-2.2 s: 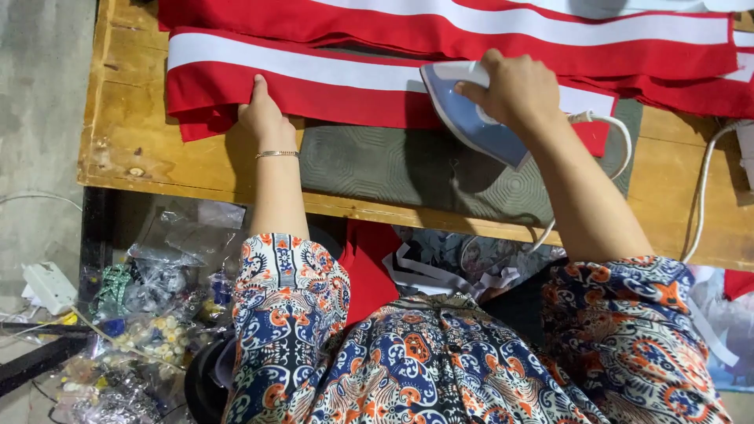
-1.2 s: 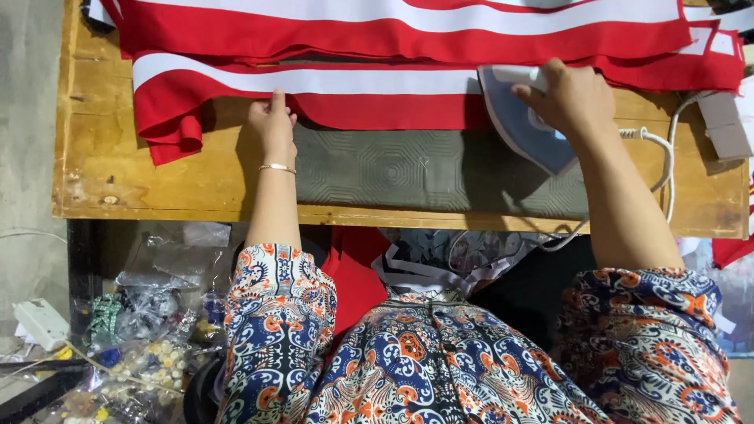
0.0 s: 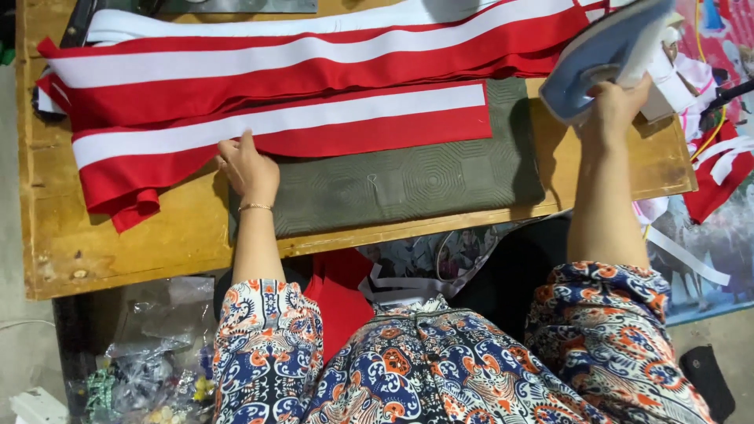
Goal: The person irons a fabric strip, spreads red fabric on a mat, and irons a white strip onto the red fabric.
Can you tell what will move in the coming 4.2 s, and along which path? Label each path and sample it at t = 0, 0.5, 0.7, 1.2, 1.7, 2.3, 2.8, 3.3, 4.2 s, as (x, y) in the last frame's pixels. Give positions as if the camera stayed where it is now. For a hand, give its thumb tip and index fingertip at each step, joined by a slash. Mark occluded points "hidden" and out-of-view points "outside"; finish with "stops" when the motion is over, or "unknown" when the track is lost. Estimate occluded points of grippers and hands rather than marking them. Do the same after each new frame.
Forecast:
blue and white iron: (607, 59) (600, 78) (597, 74) (597, 74) (597, 74) (599, 51) (425, 106) (319, 129) (324, 139)
red fabric strip with white stripe: (265, 132) (275, 136) (273, 133) (272, 129) (317, 144) (284, 149) (284, 149) (284, 149) (248, 143)
left hand: (252, 161)/(250, 133) (257, 163)/(264, 158) (263, 162)/(270, 155) (251, 143)/(236, 133) (284, 149)/(265, 128) (280, 155)/(249, 133) (246, 140)/(227, 135) (251, 143)/(224, 133) (175, 147)/(158, 156)
right hand: (592, 90)/(627, 65) (581, 106)/(608, 95) (555, 123)/(576, 118) (486, 119)/(501, 106) (562, 168)/(555, 157) (614, 51)/(621, 57) (429, 98)/(436, 63) (298, 125)/(317, 101) (306, 141)/(321, 117)

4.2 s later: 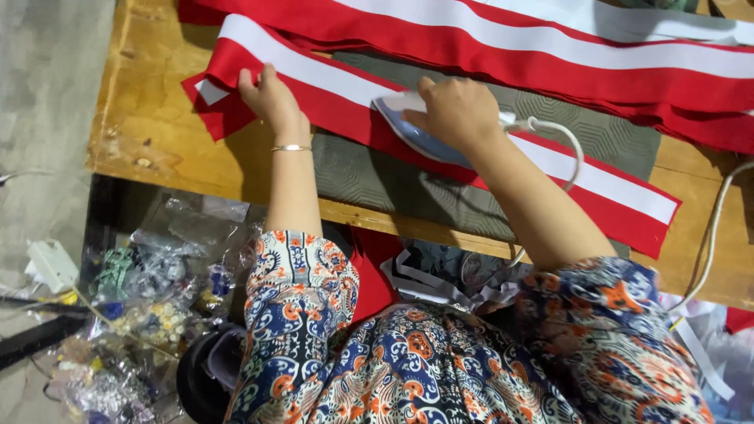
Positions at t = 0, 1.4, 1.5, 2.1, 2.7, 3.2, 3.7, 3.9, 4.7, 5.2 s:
blue and white iron: (434, 125) (424, 109) (437, 124) (380, 88) (451, 108) (485, 128) (393, 81) (434, 108) (469, 119) (490, 131)
red fabric strip with white stripe: (371, 108) (402, 110) stops
left hand: (267, 68)/(243, 69) (360, 117)/(319, 85) (356, 120)/(319, 89) (347, 123)/(317, 101) (349, 122)/(325, 110) stops
right hand: (408, 117)/(434, 96) (402, 103)/(428, 81) (414, 118)/(438, 97) (355, 77)/(379, 48) (424, 94)/(451, 72) (454, 121)/(486, 102) (366, 60)/(391, 50) (407, 90)/(434, 80) (438, 108)/(468, 92) (456, 117)/(489, 107)

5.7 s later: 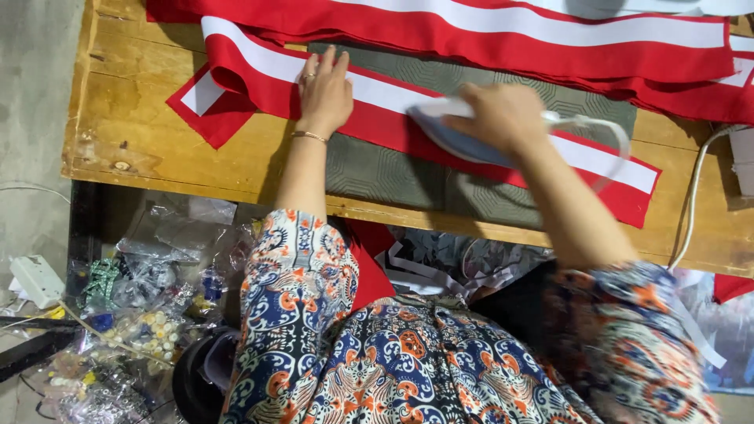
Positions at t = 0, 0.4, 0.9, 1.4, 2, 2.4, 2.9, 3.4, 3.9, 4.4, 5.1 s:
blue and white iron: (471, 127) (519, 144) (575, 154) (573, 154) (510, 155) (526, 152) (562, 165) (523, 148) (728, 133) (730, 159) (753, 169)
red fabric strip with white stripe: (379, 110) (379, 110) (379, 110) (394, 106) (354, 96) (352, 97) (352, 97) (365, 98) (394, 101) (396, 106) (489, 104)
left hand: (347, 81)/(346, 55) (366, 75)/(353, 61) (417, 108)/(397, 99) (390, 106)/(385, 119) (310, 98)/(302, 110) (364, 114)/(328, 124) (378, 118)/(370, 127) (370, 121)/(367, 132) (378, 114)/(375, 123) (375, 123)/(369, 128) (431, 93)/(421, 96)
right hand: (445, 119)/(477, 106) (480, 133)/(514, 120) (528, 125)/(563, 117) (518, 126)/(545, 118) (465, 138)/(487, 121) (484, 129)/(510, 118) (518, 147)/(543, 134) (479, 122)/(503, 113) (709, 120)/(727, 131) (674, 168)/(720, 161) (538, 106)/(517, 107)

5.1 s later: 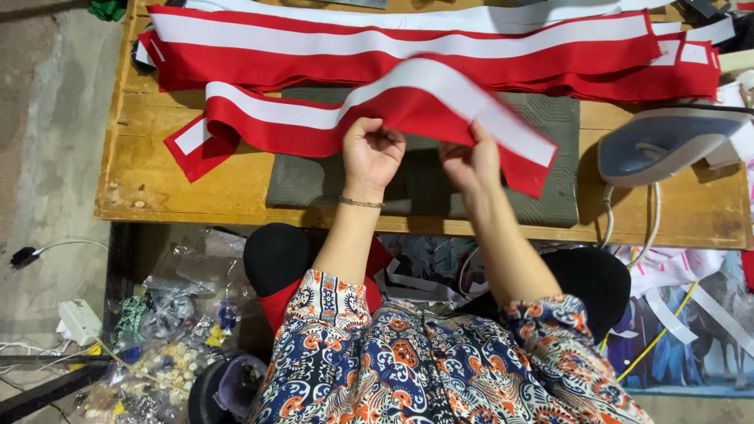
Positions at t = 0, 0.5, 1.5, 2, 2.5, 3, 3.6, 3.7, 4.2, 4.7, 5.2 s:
red fabric strip with white stripe: (359, 108) (386, 66) (403, 43) (406, 30) stops
plain red fabric strip: (368, 289) (368, 289) (368, 289) (368, 289) (368, 289) (368, 289) (344, 239) (343, 232) (353, 164) (426, 107) (345, 84)
left hand: (378, 118)/(373, 122) (308, 119)/(307, 121) (206, 53)/(192, 59) (259, 78)/(237, 92) (385, 153)/(386, 146) (364, 209)/(359, 200) (362, 202)/(360, 195) (366, 188)/(365, 185) (369, 97)/(365, 101) (336, 201)/(352, 189) (165, 48)/(163, 43)
right hand: (479, 115)/(464, 119) outside/(587, 10) (567, 65)/(579, 54) (423, 142)/(420, 136) (358, 236)/(348, 217) (370, 201)/(372, 197) (372, 196)/(367, 185) (380, 183)/(373, 173) (437, 116)/(423, 149) (528, 18)/(511, 14) (482, 124)/(491, 121)

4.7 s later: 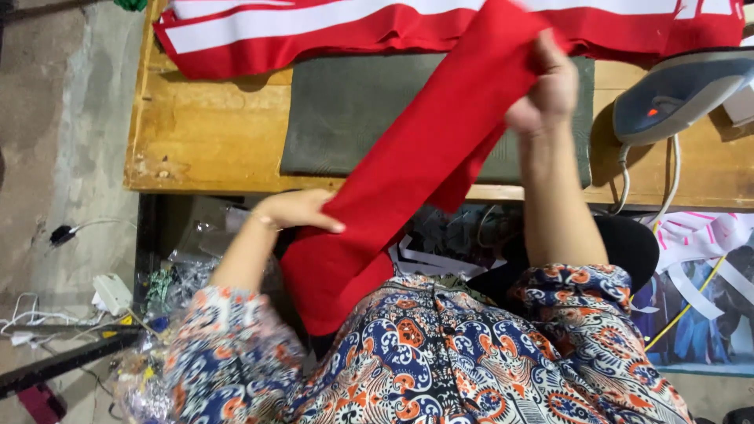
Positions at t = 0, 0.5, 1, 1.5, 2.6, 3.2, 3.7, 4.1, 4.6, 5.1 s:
plain red fabric strip: (430, 135) (346, 109) (363, 140) (418, 145) (392, 114) (332, 112) (321, 114) (331, 113) (350, 134) (350, 121)
left hand: (342, 223)/(359, 209) (174, 73)/(173, 67) (444, 151)/(450, 171) (351, 111)/(358, 109) (259, 123)/(283, 119) (237, 89)/(258, 93) (283, 107)/(297, 115) (294, 106)/(309, 114) (242, 113)/(239, 127) (426, 14)/outside
right hand: (540, 34)/(522, 29) (494, 137)/(503, 135) (474, 135)/(484, 134) (526, 152)/(519, 173) (438, 114)/(435, 120) (476, 133)/(464, 145) (480, 114)/(507, 105) (481, 125)/(492, 127) (543, 157)/(558, 144) (525, 147)/(536, 139)

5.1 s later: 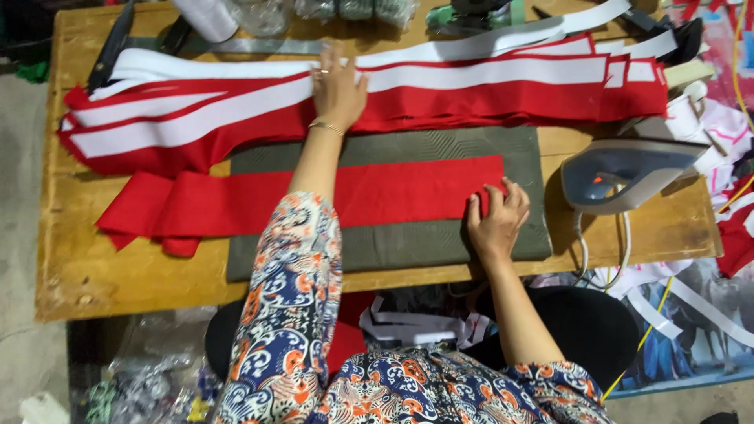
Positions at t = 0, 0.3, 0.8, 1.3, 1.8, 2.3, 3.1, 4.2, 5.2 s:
narrow white fabric strip: (359, 59) (359, 59) (372, 57) (393, 54) (366, 75) (315, 202) (279, 187) (263, 179) (260, 171)
left hand: (364, 75)/(354, 59) (399, 70)/(383, 52) (401, 50)/(397, 53) (425, 51)/(424, 51) (385, 71)/(385, 75) (331, 204)/(345, 186) (299, 181)/(306, 161) (279, 184)/(268, 172) (286, 178)/(275, 164)
right hand: (477, 197)/(487, 189) (475, 193)/(486, 186) (476, 191)/(485, 184) (473, 192)/(481, 185) (464, 191)/(474, 184) (427, 202)/(443, 184) (418, 119)/(418, 112) (500, 169)/(510, 165) (496, 167)/(506, 164)

